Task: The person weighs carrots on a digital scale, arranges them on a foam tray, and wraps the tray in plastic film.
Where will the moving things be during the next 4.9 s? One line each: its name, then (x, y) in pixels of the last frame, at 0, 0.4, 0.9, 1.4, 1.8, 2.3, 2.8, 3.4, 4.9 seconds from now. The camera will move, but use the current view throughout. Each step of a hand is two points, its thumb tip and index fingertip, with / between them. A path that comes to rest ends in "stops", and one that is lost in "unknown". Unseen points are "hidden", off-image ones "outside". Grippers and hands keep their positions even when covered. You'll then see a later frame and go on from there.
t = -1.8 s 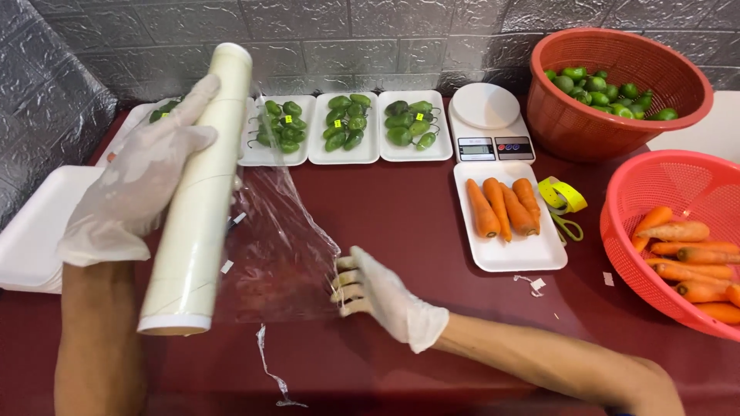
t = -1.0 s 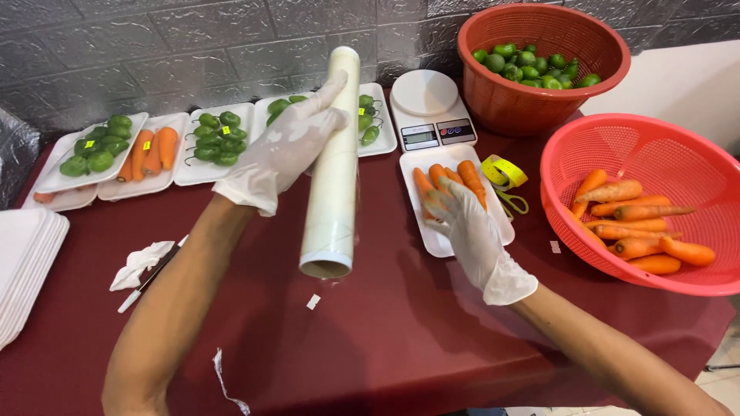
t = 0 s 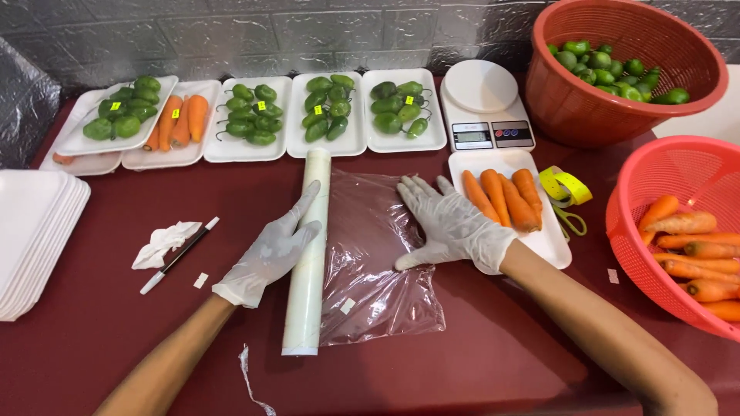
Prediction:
roll of plastic film: (309, 248) (314, 252) (314, 252) (312, 251) (312, 251) (310, 252) (294, 254) (277, 254) (275, 257)
left hand: (316, 224)/(315, 185) (317, 234)/(313, 193) (317, 233)/(311, 191) (330, 250)/(303, 190) (332, 249)/(303, 191) (328, 250)/(304, 191) (295, 251)/(300, 205) (271, 271)/(274, 214) (274, 294)/(280, 217)
right hand: (393, 270)/(400, 186) (407, 271)/(406, 180) (413, 264)/(408, 173) (431, 307)/(406, 203) (410, 262)/(412, 172) (398, 268)/(397, 172) (400, 266)/(398, 173) (402, 262)/(398, 171) (424, 326)/(401, 217)

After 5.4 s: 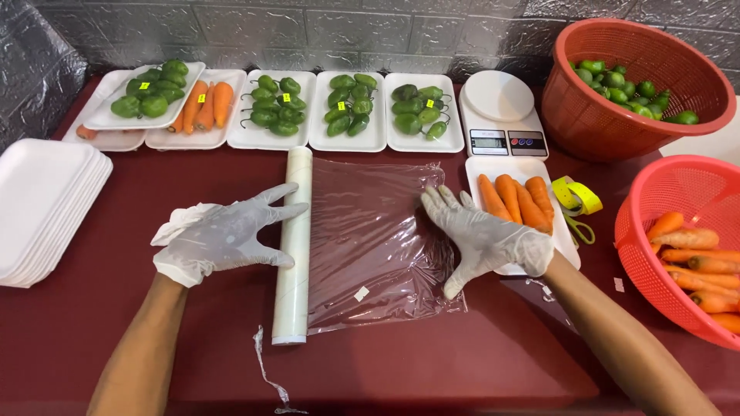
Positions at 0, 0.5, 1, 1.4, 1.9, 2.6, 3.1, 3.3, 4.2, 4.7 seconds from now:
foam tray with four carrots: (520, 213) (520, 213) (520, 213) (520, 213) (515, 213) (507, 209) (414, 222) (391, 230) stops
left hand: (294, 268)/(300, 203) (301, 239)/(304, 197) (332, 203)/(340, 177) (439, 205)/(442, 201) (475, 204)/(471, 203) (459, 196)/(459, 202) (366, 213)/(373, 220) (342, 221)/(347, 228) (340, 229)/(348, 233) (342, 222)/(343, 227)
right hand: (436, 304)/(424, 196) (533, 185)/(529, 165) (563, 233)/(568, 212) (571, 232)/(571, 213) (561, 237)/(564, 219) (549, 221)/(556, 220) (456, 231)/(462, 230) (435, 242)/(439, 243) (433, 247)/(439, 248) (433, 236)/(444, 242)

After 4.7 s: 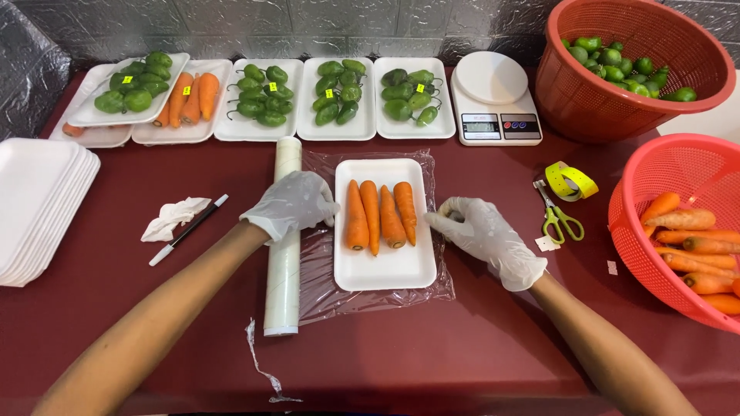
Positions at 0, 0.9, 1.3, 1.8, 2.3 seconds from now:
roll of plastic film: (284, 235) (279, 232) (251, 223) (229, 221) (295, 186)
left hand: (331, 211)/(333, 217) (292, 201)/(260, 174) (268, 184)/(269, 176) (248, 176)/(231, 170) (322, 139)/(299, 132)
right hand: (423, 223)/(435, 228) (348, 246)/(332, 218) (352, 245)/(335, 218) (351, 245)/(336, 217) (358, 244)/(341, 195)

